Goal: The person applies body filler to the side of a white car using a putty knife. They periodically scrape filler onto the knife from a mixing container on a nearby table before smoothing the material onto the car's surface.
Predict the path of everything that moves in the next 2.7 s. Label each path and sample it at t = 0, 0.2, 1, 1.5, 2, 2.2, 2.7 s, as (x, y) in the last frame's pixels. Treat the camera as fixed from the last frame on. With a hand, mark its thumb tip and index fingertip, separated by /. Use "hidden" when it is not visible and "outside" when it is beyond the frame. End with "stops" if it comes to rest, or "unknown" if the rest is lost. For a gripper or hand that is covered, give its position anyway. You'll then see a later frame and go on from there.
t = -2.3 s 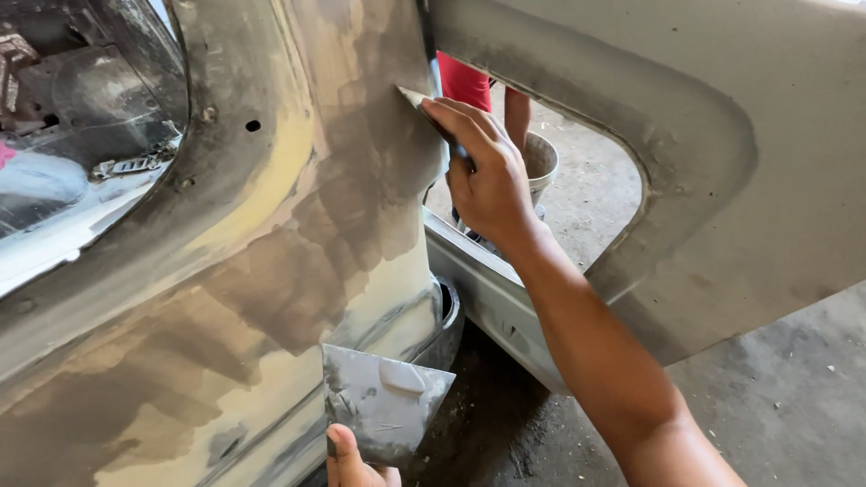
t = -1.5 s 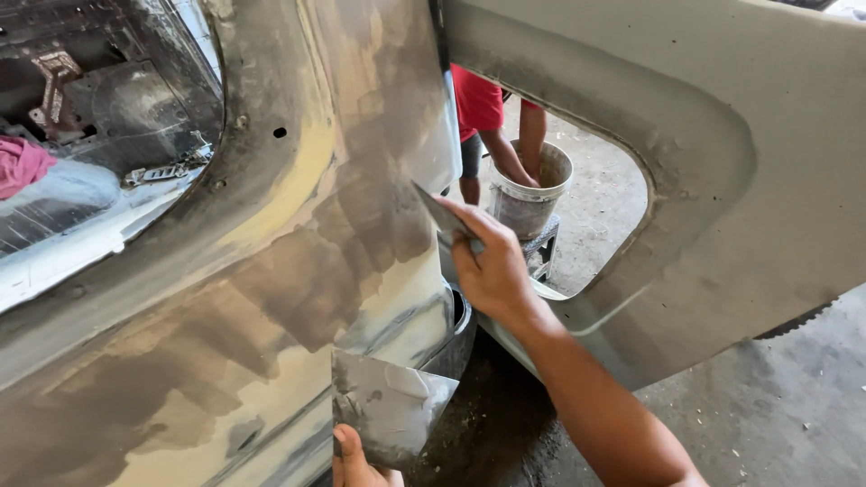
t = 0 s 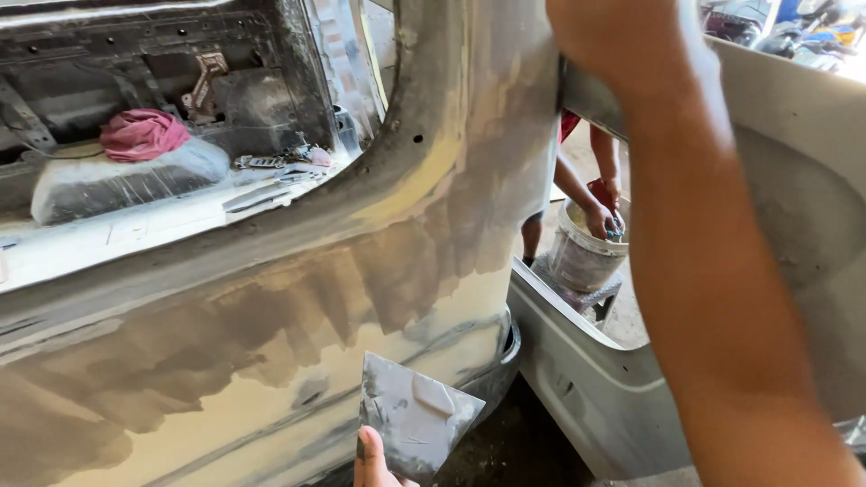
wide metal scraper plate loaded with grey filler: (413, 414) (408, 413) (404, 410) (412, 398) (401, 357) (404, 364) (404, 353)
metal putty knife with dark grip: hidden hidden hidden (503, 219) (479, 359) (441, 364) (417, 393)
left hand: (357, 428)/(375, 405) (353, 428)/(371, 407) (347, 426)/(366, 406) (363, 416)/(378, 399) (369, 384)/(391, 400) (375, 388)/(398, 368) (382, 395)/(406, 363)

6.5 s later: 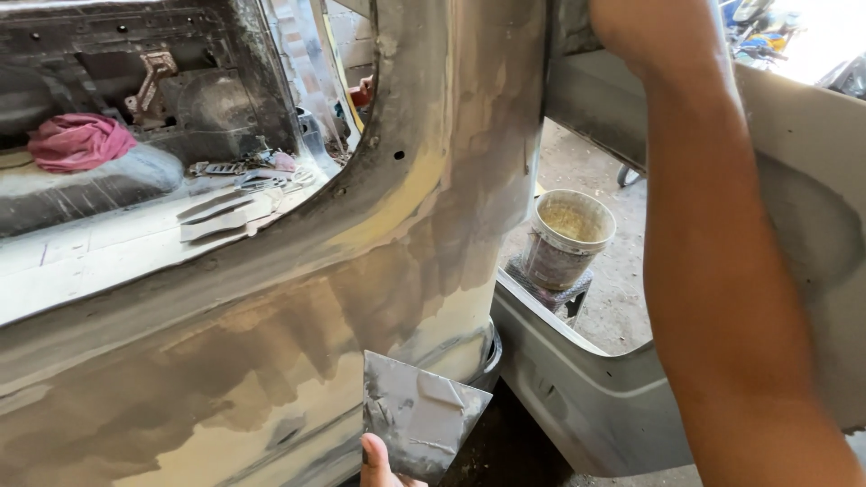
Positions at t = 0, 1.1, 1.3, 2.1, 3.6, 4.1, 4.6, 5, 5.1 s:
wide metal scraper plate loaded with grey filler: hidden (406, 413) (405, 414) (398, 419) (388, 416) (397, 417) (382, 428) (388, 415) (391, 418)
metal putty knife with dark grip: hidden hidden hidden (458, 18) (547, 172) (522, 187) (481, 176) (463, 175) (457, 99)

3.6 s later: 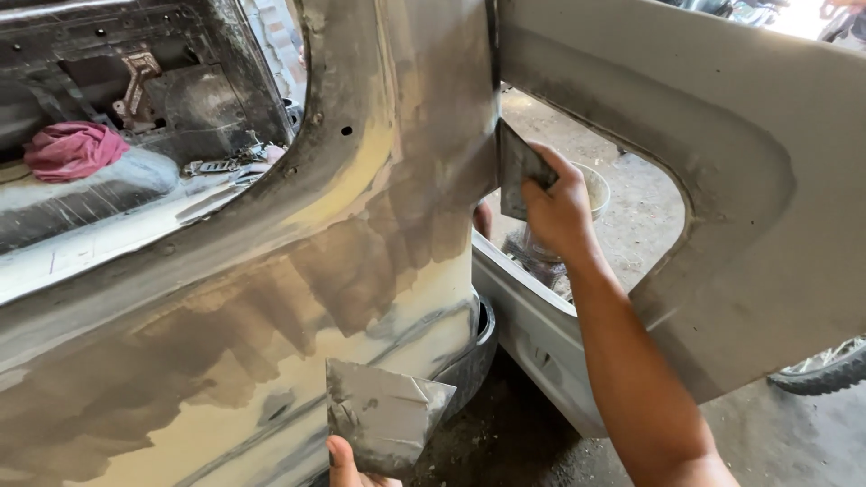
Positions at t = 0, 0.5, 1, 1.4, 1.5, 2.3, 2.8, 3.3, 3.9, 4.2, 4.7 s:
wide metal scraper plate loaded with grey filler: (383, 413) (391, 413) (375, 423) (381, 410) (383, 414) (376, 417) (384, 413) (384, 424) (402, 419) (400, 435) (415, 466)
metal putty knife with dark grip: (522, 170) (495, 185) (456, 176) (432, 176) (417, 106) (405, 49) (440, 244) (445, 217) (451, 186) (477, 261) (494, 251)
left hand: (326, 442)/(352, 411) (332, 435)/(355, 406) (316, 442)/(345, 403) (317, 443)/(347, 401) (317, 442)/(348, 398) (311, 444)/(348, 397) (324, 439)/(357, 402) (327, 434)/(361, 395) (340, 437)/(378, 410) (335, 464)/(366, 425) outside/(379, 462)
right hand: (525, 183)/(518, 148) (499, 209)/(489, 157) (470, 218)/(451, 160) (451, 204)/(415, 164) (467, 135)/(422, 103) (460, 79)/(411, 44) (453, 255)/(427, 236) outside (458, 203)/(439, 183) (488, 276)/(461, 263) (508, 254)/(481, 238)

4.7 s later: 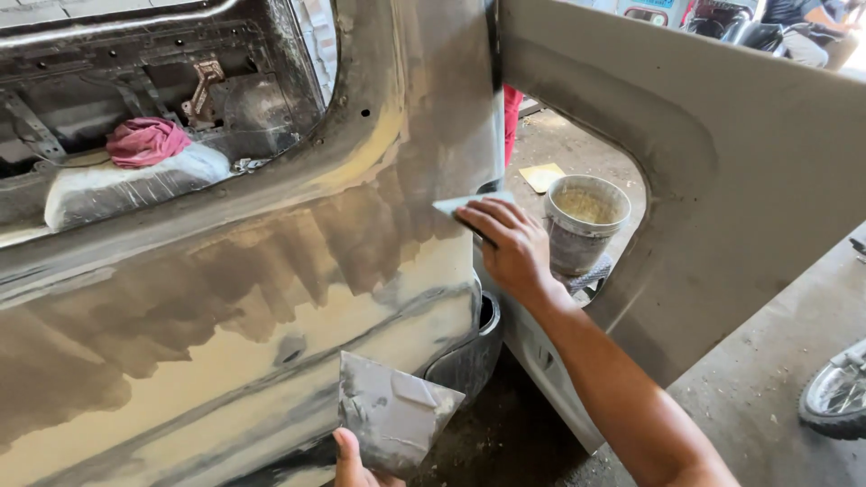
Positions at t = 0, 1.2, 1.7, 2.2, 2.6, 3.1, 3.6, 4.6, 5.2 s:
wide metal scraper plate loaded with grey filler: (392, 410) (402, 420) (344, 455) outside outside outside outside outside outside
metal putty knife with dark grip: (471, 216) (471, 149) (441, 238) (350, 409) outside outside outside outside outside
left hand: (334, 431)/(364, 403) (348, 448)/(374, 415) outside/(320, 449) outside outside outside outside outside outside
right hand: (484, 222)/(459, 203) (495, 177)/(472, 146) (459, 261)/(436, 230) (356, 398)/(350, 388) (264, 478)/(253, 460) outside outside outside outside

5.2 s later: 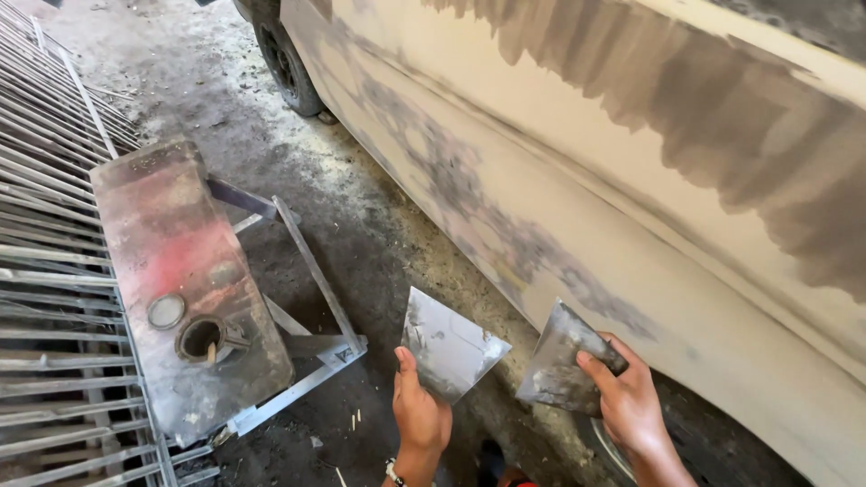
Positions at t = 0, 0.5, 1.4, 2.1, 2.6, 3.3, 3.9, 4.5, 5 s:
wide metal scraper plate loaded with grey filler: (449, 346) (407, 246) (341, 179) (293, 63) (301, 14) (310, 0) (325, 0) outside (337, 20)
metal putty knife with dark grip: (568, 363) (504, 254) (397, 162) (340, 76) outside outside outside outside outside
left hand: (397, 352)/(426, 329) (366, 245)/(393, 232) (310, 183)/(329, 183) (266, 57)/(285, 61) (279, 14)/(296, 20) outside/(310, 9) outside/(327, 3) outside (332, 4)/(345, 19)
right hand: (582, 353)/(577, 343) (514, 243)/(512, 235) (395, 153)/(400, 155) (339, 69)/(344, 73) outside outside outside outside outside

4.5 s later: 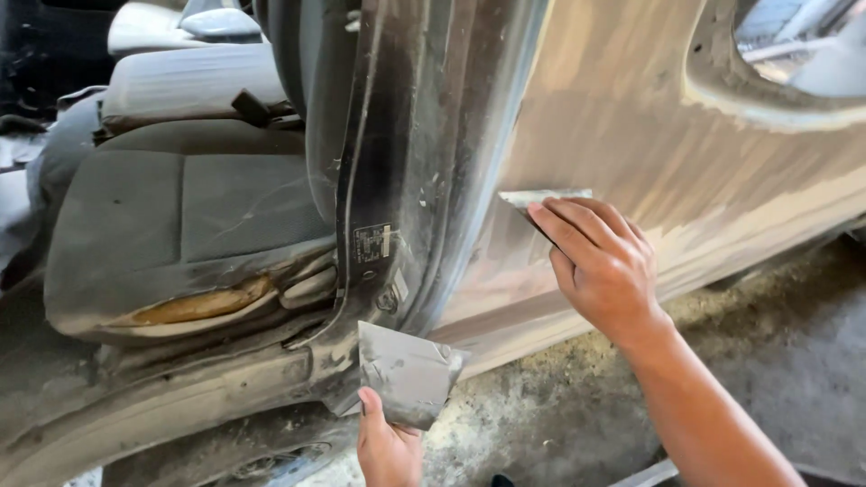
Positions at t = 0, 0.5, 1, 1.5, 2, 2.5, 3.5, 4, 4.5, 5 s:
wide metal scraper plate loaded with grey filler: (406, 373) (373, 388) (372, 380) (362, 390) (364, 395) (363, 398) (369, 402) (365, 397) (364, 397) (359, 393)
metal putty knife with dark grip: (545, 212) (537, 236) (495, 304) (508, 283) (492, 323) (474, 338) (500, 305) (492, 311) (475, 326) (471, 325)
left hand: (362, 395)/(384, 366) (326, 391)/(355, 371) (324, 387)/(352, 367) (316, 400)/(345, 374) (317, 399)/(346, 375) (316, 402)/(346, 379) (322, 404)/(353, 380) (319, 400)/(349, 378) (318, 400)/(347, 378) (313, 405)/(341, 379)
right hand: (559, 233)/(537, 207) (527, 250)/(514, 226) (483, 308)/(475, 299) (513, 297)/(501, 280) (482, 338)/(476, 326) (475, 348)/(465, 331) (493, 312)/(488, 295) (484, 322)/(477, 310) (465, 339)/(460, 325) (461, 336)/(460, 318)

